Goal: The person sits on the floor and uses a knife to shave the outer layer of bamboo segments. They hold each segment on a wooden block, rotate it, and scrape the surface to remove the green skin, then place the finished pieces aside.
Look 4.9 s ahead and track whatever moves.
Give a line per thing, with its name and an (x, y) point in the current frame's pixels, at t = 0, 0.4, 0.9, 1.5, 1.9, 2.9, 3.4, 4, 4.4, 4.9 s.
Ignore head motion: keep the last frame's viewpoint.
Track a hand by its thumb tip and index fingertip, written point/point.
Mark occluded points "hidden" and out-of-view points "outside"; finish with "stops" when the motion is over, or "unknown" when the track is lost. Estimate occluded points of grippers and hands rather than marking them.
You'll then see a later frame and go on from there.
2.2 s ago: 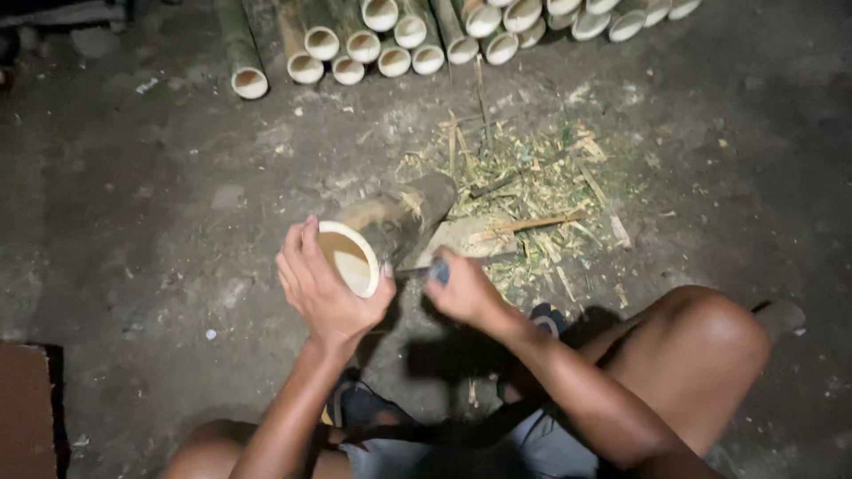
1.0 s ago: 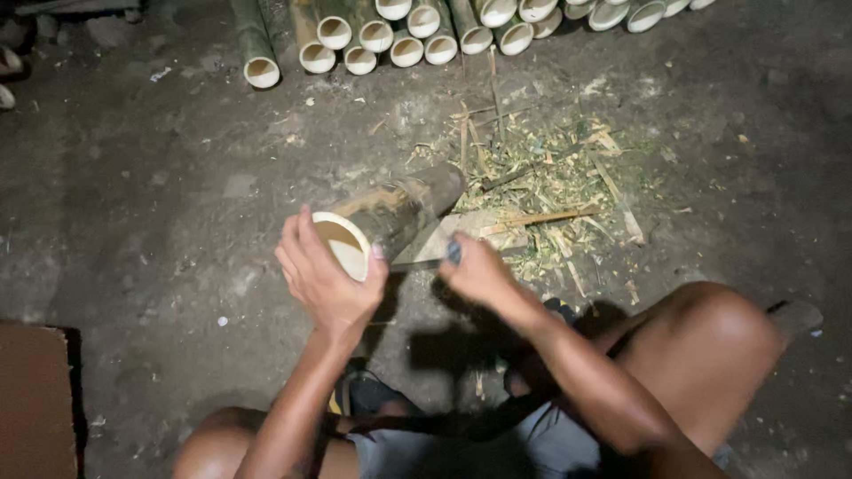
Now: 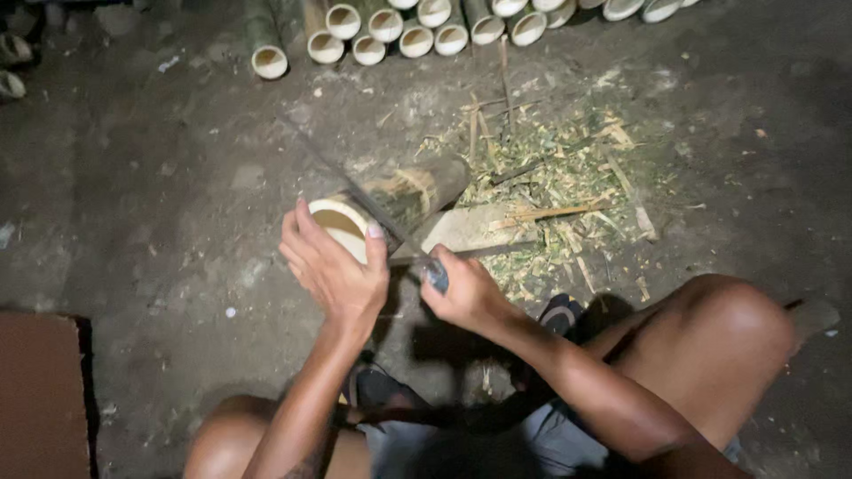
thick bamboo segment with scraped skin: (397, 204) (396, 201) (394, 181) (408, 226) (403, 230) (395, 232) (392, 227) (391, 211) (383, 218) (381, 219)
long knife with blue handle: (369, 204) (426, 233) (469, 205) (423, 250) (425, 249) (413, 190) (438, 206) (423, 220) (416, 213) (401, 220)
left hand: (376, 229)/(301, 203) (375, 224)/(294, 199) (394, 221)/(327, 140) (404, 300)/(376, 235) (399, 300)/(374, 237) (400, 284)/(348, 218) (391, 273)/(340, 211) (394, 255)/(334, 201) (388, 258)/(325, 206) (378, 255)/(314, 206)
right hand: (437, 273)/(442, 261) (451, 268)/(456, 259) (479, 253)/(493, 243) (443, 269)/(452, 263) (443, 273)/(448, 265) (431, 259)/(445, 262) (443, 254)/(454, 253) (451, 272)/(459, 263) (433, 265)/(441, 261) (437, 265)/(444, 260)

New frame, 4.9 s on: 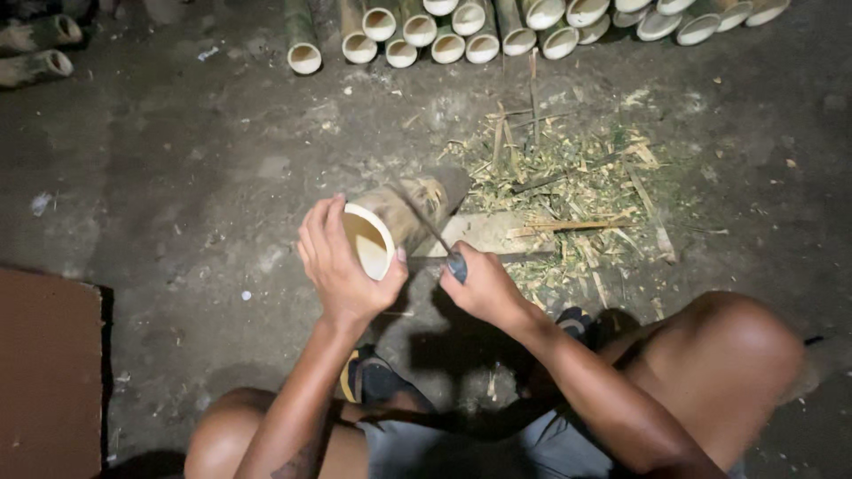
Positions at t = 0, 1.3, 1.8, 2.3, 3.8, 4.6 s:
thick bamboo segment with scraped skin: (405, 214) (401, 206) (410, 194) (433, 226) (425, 229) (417, 215)
long knife with blue handle: (421, 217) (433, 212) (467, 199) (454, 263) (482, 213) (448, 231)
left hand: (400, 250)/(341, 197) (399, 232)/(333, 187) (399, 216)/(314, 164) (425, 271)/(373, 203) (425, 260)/(359, 204) (402, 244)/(338, 200)
right hand: (454, 264)/(462, 260) (457, 263)/(465, 258) (490, 264)/(503, 258) (468, 278)/(479, 269) (479, 261)/(487, 254) (464, 267)/(469, 255)

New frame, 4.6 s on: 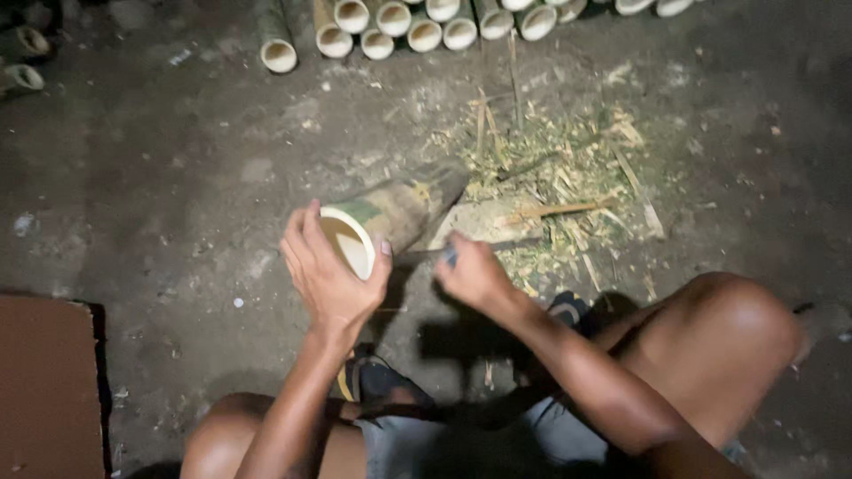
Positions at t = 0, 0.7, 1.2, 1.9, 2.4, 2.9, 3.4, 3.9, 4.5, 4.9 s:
thick bamboo segment with scraped skin: (393, 213) (382, 223) (379, 200) (383, 200) (396, 222) (392, 219) (387, 215) (390, 213) (381, 210) (380, 210)
long knife with blue handle: (430, 226) (400, 230) (439, 192) (451, 200) (414, 185) (424, 211) (423, 232) (384, 233) (416, 180) (425, 230)
left hand: (380, 243)/(311, 204) (364, 236)/(291, 208) (354, 206)/(282, 179) (376, 222)/(316, 167) (386, 264)/(335, 204) (383, 262)/(332, 204) (376, 251)/(317, 202) (379, 248)/(316, 201) (377, 240)/(308, 198) (366, 237)/(298, 199)
right hand: (448, 261)/(453, 248) (436, 261)/(446, 252) (459, 257)/(469, 251) (465, 261)/(481, 256) (444, 261)/(451, 260) (446, 266)/(451, 267) (446, 274)/(451, 270) (437, 282)/(443, 269) (437, 265)/(444, 259) (437, 266)/(443, 258)

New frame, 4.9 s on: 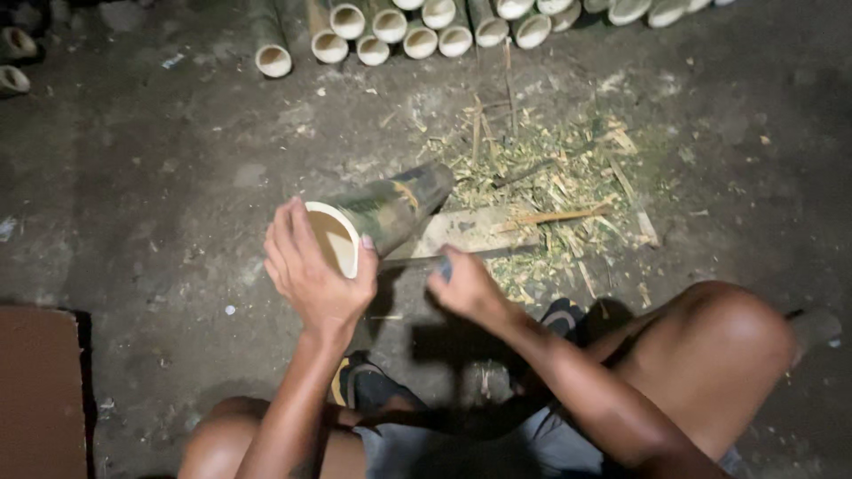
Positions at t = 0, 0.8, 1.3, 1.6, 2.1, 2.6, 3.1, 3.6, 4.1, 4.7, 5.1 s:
thick bamboo segment with scraped skin: (379, 213) (374, 209) (368, 212) (370, 213) (381, 210) (401, 238) (405, 233) (402, 226) (405, 224) (393, 216) (396, 223)
long knife with blue handle: (423, 234) (361, 215) (421, 198) (435, 205) (457, 214) (422, 201) (428, 236) (430, 224) (390, 192) (428, 175) (447, 217)
left hand: (365, 240)/(297, 200) (352, 224)/(279, 198) (353, 225)/(281, 202) (357, 222)/(284, 196) (370, 223)/(289, 176) (403, 280)/(344, 209) (406, 276)/(345, 210) (406, 268)/(337, 207) (406, 264)/(332, 210) (405, 253)/(324, 204) (401, 255)/(322, 215)
right hand: (435, 271)/(441, 263) (429, 275)/(437, 253) (442, 273)/(451, 273) (459, 270)/(468, 265) (477, 267)/(496, 261) (455, 277)/(465, 262) (450, 273)/(459, 254) (456, 277)/(466, 265) (453, 276)/(462, 260) (451, 266)/(462, 249) (461, 267)/(470, 248)

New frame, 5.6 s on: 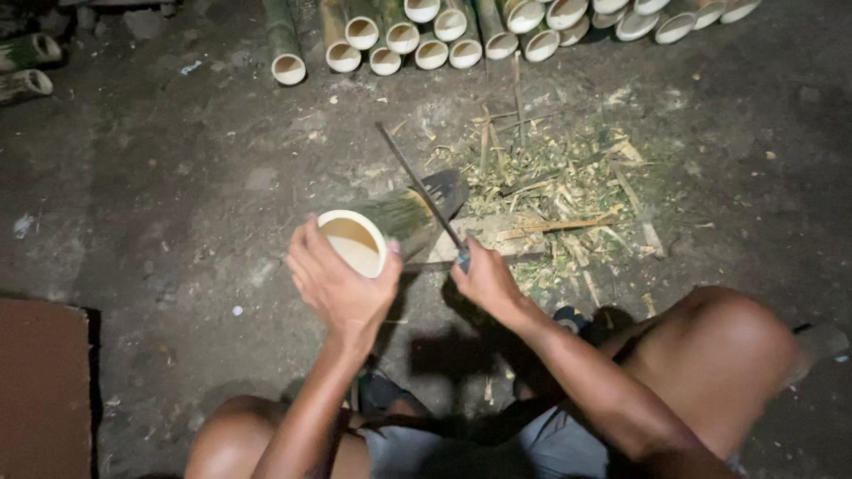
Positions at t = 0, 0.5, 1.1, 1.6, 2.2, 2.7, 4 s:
thick bamboo segment with scraped skin: (397, 221) (398, 218) (400, 214) (408, 232) (407, 226) (405, 228) (405, 191)
long knife with blue handle: (422, 193) (432, 198) (472, 206) (424, 199) (433, 239) (417, 238) (540, 204)
left hand: (391, 245)/(309, 216) (399, 241)/(313, 210) (399, 251)/(312, 188) (406, 288)/(347, 223) (408, 281)/(346, 220) (407, 270)/(338, 214) (404, 211)/(314, 160)
right hand: (451, 268)/(460, 253) (468, 266)/(476, 250) (488, 260)/(503, 249) (453, 266)/(462, 249) (451, 282)/(460, 266) (448, 281)/(457, 260) (517, 249)/(543, 239)

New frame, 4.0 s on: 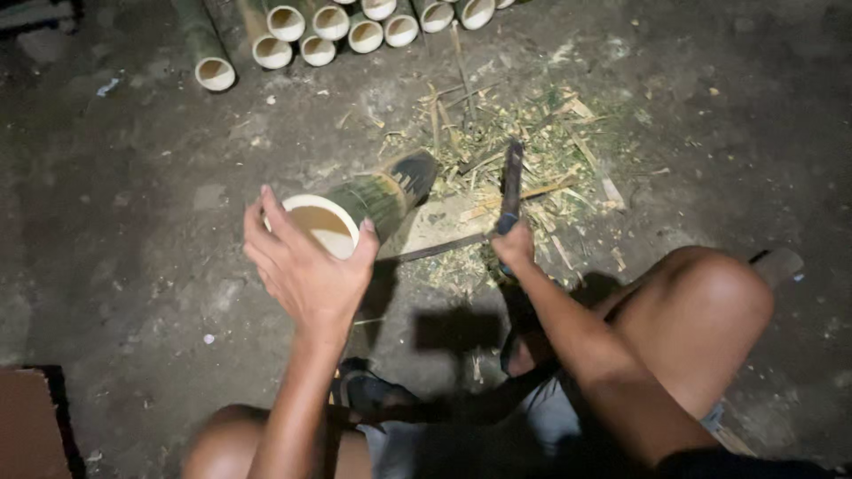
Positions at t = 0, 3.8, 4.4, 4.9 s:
thick bamboo segment with scraped skin: (365, 204) outside outside outside
thin gray-green bamboo segment: (431, 8) (431, 8) outside outside
left hand: (368, 224)/(257, 184) outside outside (415, 53)/(411, 58)
right hand: (493, 236)/(518, 221) (399, 90)/(402, 68) (427, 40)/outside outside

